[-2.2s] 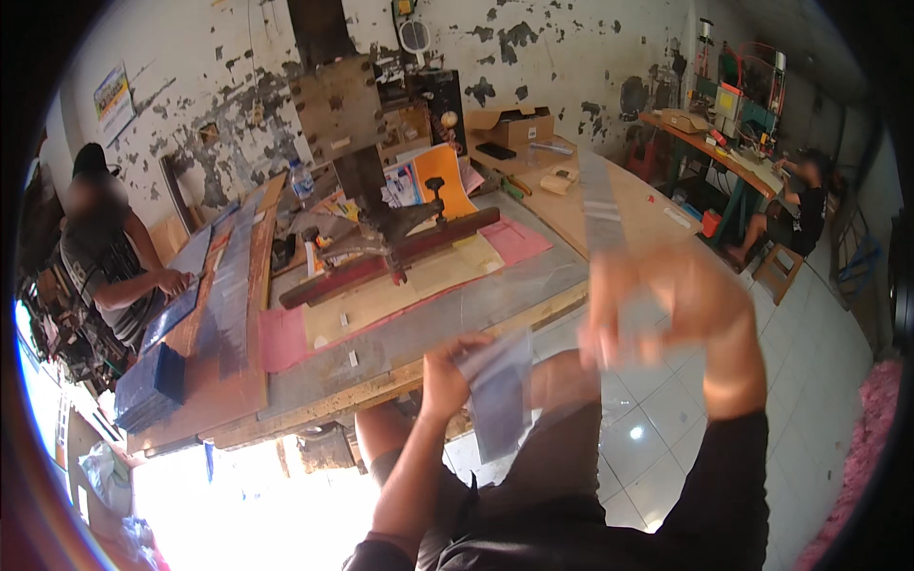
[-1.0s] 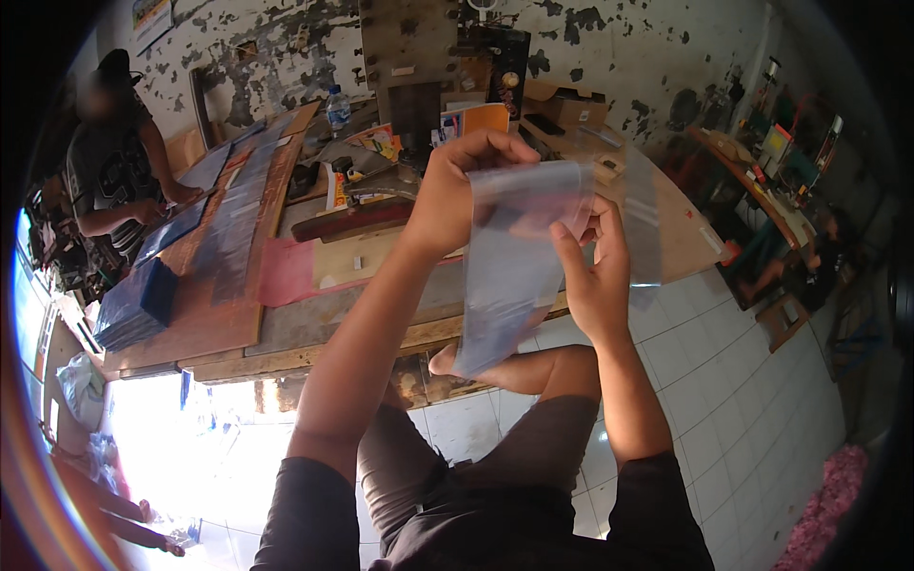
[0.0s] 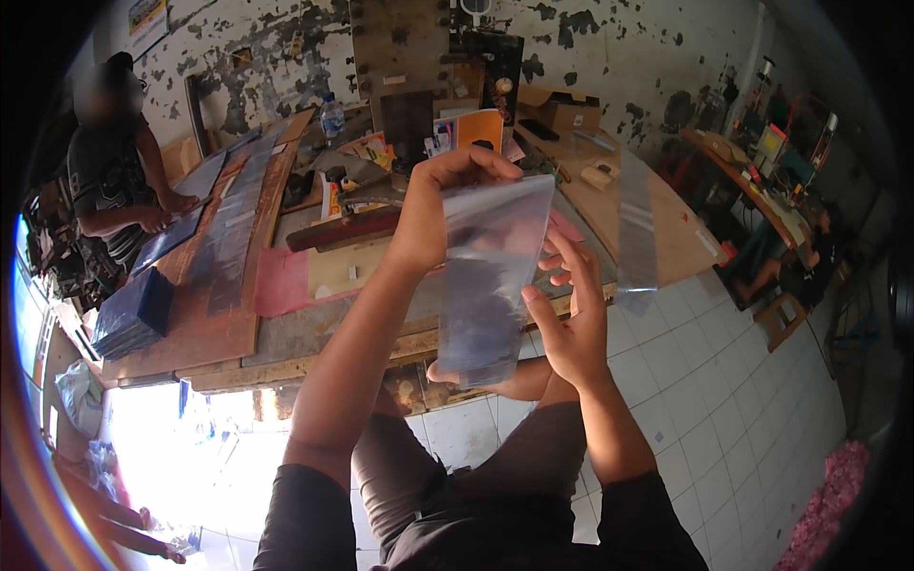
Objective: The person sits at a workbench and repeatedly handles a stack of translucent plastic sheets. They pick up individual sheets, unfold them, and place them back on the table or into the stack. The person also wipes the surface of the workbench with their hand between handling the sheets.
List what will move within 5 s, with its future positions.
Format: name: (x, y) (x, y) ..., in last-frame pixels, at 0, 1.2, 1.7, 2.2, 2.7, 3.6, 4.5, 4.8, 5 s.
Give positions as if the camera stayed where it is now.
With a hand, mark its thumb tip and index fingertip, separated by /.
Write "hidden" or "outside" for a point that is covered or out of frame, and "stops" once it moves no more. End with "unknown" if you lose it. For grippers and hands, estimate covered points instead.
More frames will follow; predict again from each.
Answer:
stack of translucent plastic sheets: (490, 271) (508, 254) (539, 260) (562, 270) (597, 221) (430, 302) (536, 245) (527, 329) (512, 340)
left hand: (503, 191)/(509, 175) (519, 195)/(522, 163) (546, 188)/(557, 164) (565, 172)/(559, 97) (556, 276)/(542, 234) (82, 154)/(109, 93) (565, 274)/(573, 254) (499, 380)/(501, 340) (470, 416)/(457, 388)
right hand: (526, 293)/(551, 234) (492, 313)/(564, 230) (559, 247)/(600, 160) (605, 191)/(591, 149) (680, 119)/(672, 103) (581, 364)/(577, 348) (501, 357)/(493, 338) (509, 390)/(504, 374) (504, 398)/(498, 384)

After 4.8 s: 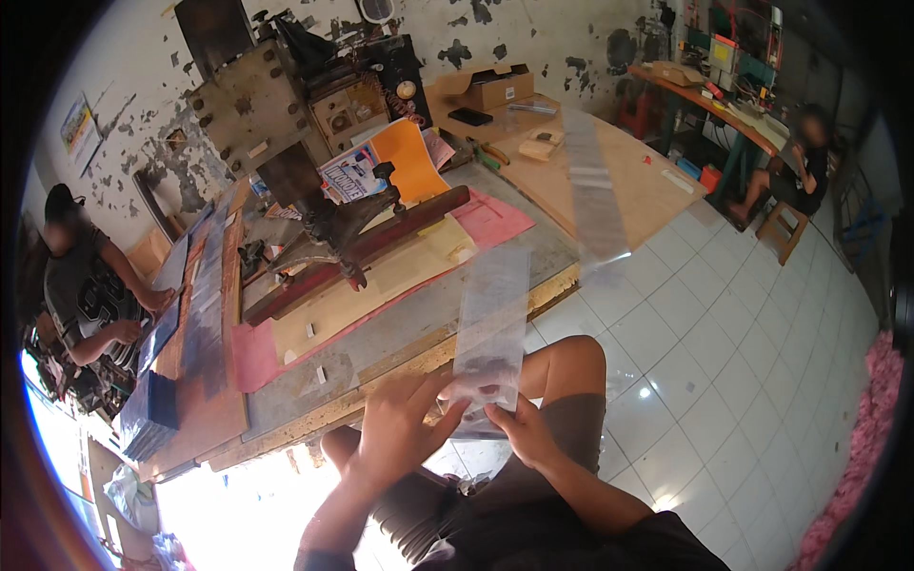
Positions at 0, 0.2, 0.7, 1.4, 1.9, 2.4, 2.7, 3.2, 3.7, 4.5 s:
stack of translucent plastic sheets: (490, 343) (484, 354) (485, 359) (487, 362) (481, 369) (485, 367) (501, 373) (694, 383) (579, 404) (675, 380)
left hand: (465, 408)/(456, 367) (458, 441)/(441, 415) (475, 441)/(469, 435) (479, 450)/(475, 437) (474, 455)/(475, 445) (477, 455)/(476, 446) (484, 456)/(481, 443) (560, 479)/(562, 452) (540, 476)/(546, 454) (543, 480)/(550, 454)
right hand: (492, 405)/(486, 389) (487, 416)/(481, 402) (490, 435)/(488, 419) (495, 443)/(496, 426) (485, 382)/(482, 375) (488, 380)/(487, 378) (507, 379)/(504, 373) (661, 384)/(662, 378) (622, 412)/(622, 410) (661, 388)/(667, 377)

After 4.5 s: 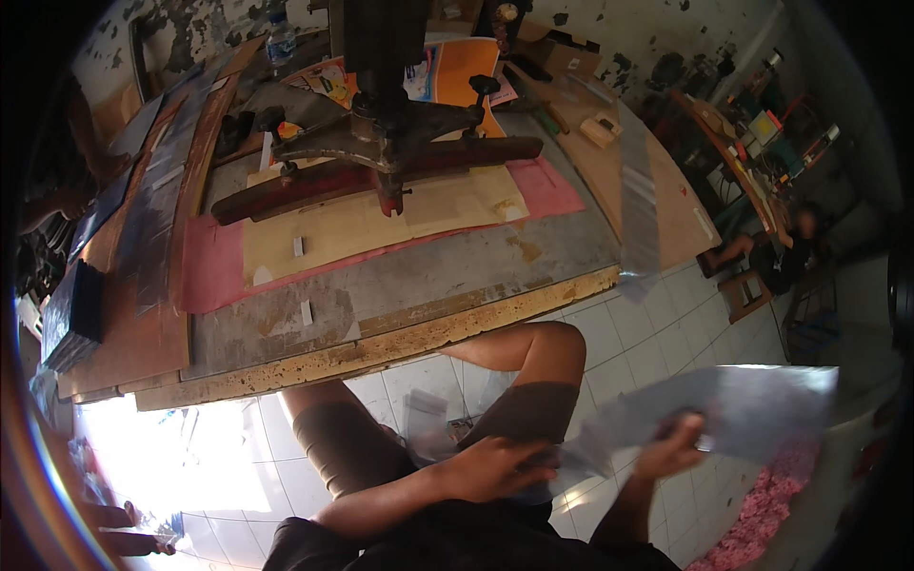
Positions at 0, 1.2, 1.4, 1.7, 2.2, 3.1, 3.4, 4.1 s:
stack of translucent plastic sheets: (678, 411) (518, 355) (519, 354) (518, 349) stops
left hand: (542, 478)/(545, 450) (475, 454)/(466, 437) (474, 455)/(467, 437) (473, 452)/(464, 435) (469, 453)/(461, 442) (472, 453)/(462, 441) stops
right hand: (658, 412)/(660, 402) (557, 324)/(570, 341) (566, 286)/(584, 278) (540, 246)/(554, 214) (539, 248)/(551, 216) stops

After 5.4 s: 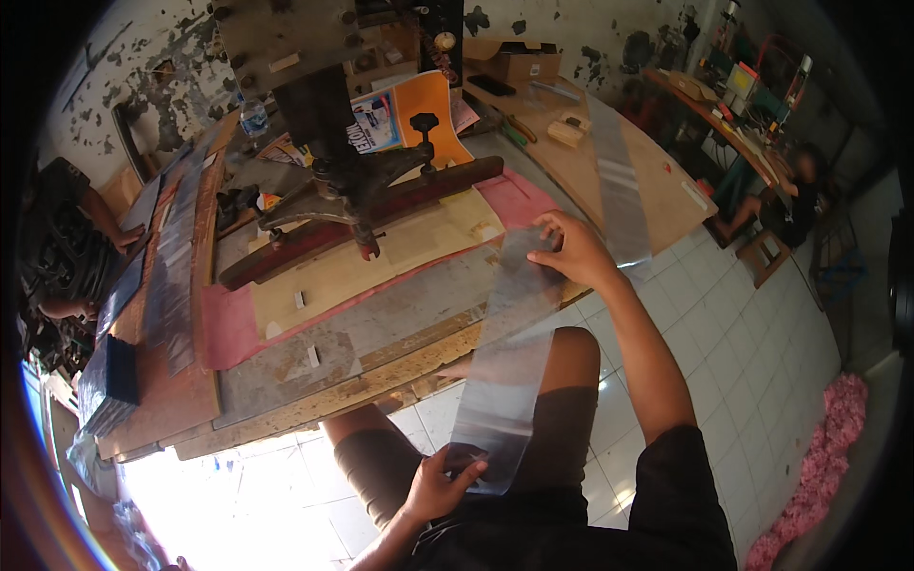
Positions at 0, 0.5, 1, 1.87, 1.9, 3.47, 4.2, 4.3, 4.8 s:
stack of translucent plastic sheets: (508, 360) (509, 364) (510, 363) (512, 362) (512, 362) (491, 456) (453, 419) (448, 423) (421, 433)
left hand: (484, 466)/(475, 456) (486, 467)/(476, 458) (488, 466)/(479, 456) (488, 463)/(478, 455) (489, 463)/(479, 455) (483, 487)/(469, 467) (447, 406)/(439, 396) (444, 411)/(435, 401) (414, 424)/(412, 422)
right hand: (533, 260)/(537, 227) (531, 257)/(504, 236) (531, 257)/(509, 242) (533, 258)/(521, 237) (533, 257)/(522, 238) (507, 420)/(508, 416) (525, 555)/(505, 556) (512, 525)/(488, 525) (336, 330)/(325, 297)

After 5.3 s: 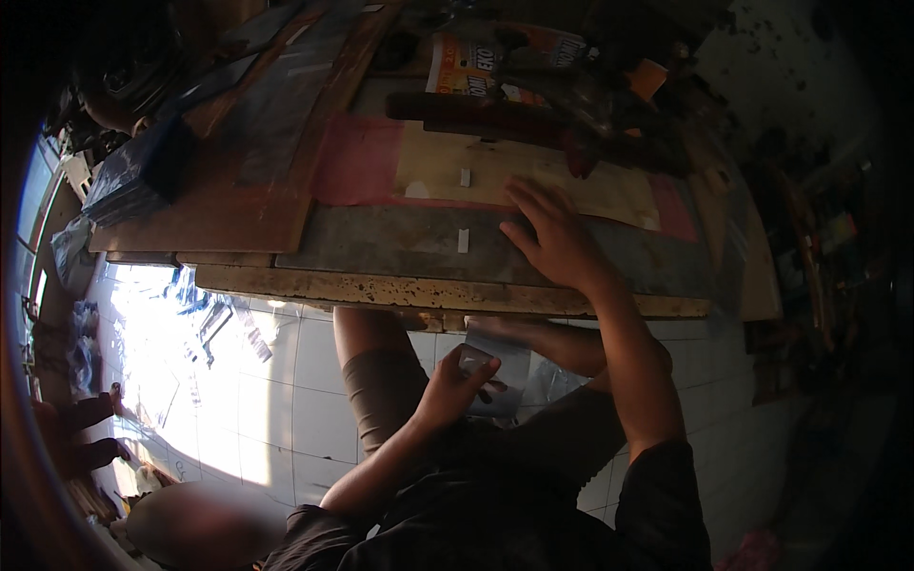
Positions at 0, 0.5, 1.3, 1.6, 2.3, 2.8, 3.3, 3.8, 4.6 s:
stack of translucent plastic sheets: (494, 375) (493, 368) (486, 368) (486, 368) (484, 369) (484, 367) (482, 364) (473, 366) (470, 367)
left hand: (500, 362)/(488, 356) (496, 361)/(487, 356) (486, 367)/(479, 362) (488, 364)/(480, 363) (488, 365)/(479, 364) (486, 363)/(476, 359) (486, 363)/(474, 351) (481, 370)/(469, 360) (469, 393)/(480, 388)
right hand: (508, 228)/(512, 190) (501, 221)/(510, 180) (490, 226)/(505, 179) (491, 225)/(507, 180) (491, 223)/(507, 178) (489, 220)/(508, 177) (531, 365)/(540, 316) (480, 419)/(474, 408) (524, 397)/(526, 384)

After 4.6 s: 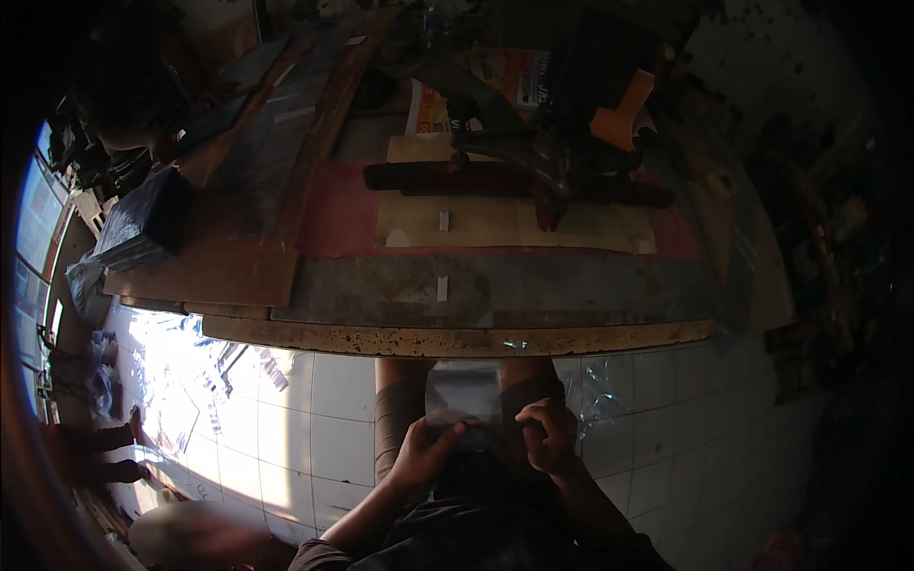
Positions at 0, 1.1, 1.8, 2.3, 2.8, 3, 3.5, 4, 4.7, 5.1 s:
left hand: (463, 428)/(474, 422) (461, 424)/(471, 424) (456, 385)/(465, 385) (472, 395)/(480, 398) stops
right hand: (517, 430)/(521, 416) (564, 361)/(596, 339) (507, 282)/(513, 243) (493, 193)/(496, 167) (492, 202)/(495, 182) (495, 217)/(495, 186) (493, 266)/(496, 228) (490, 252)/(494, 213) stops

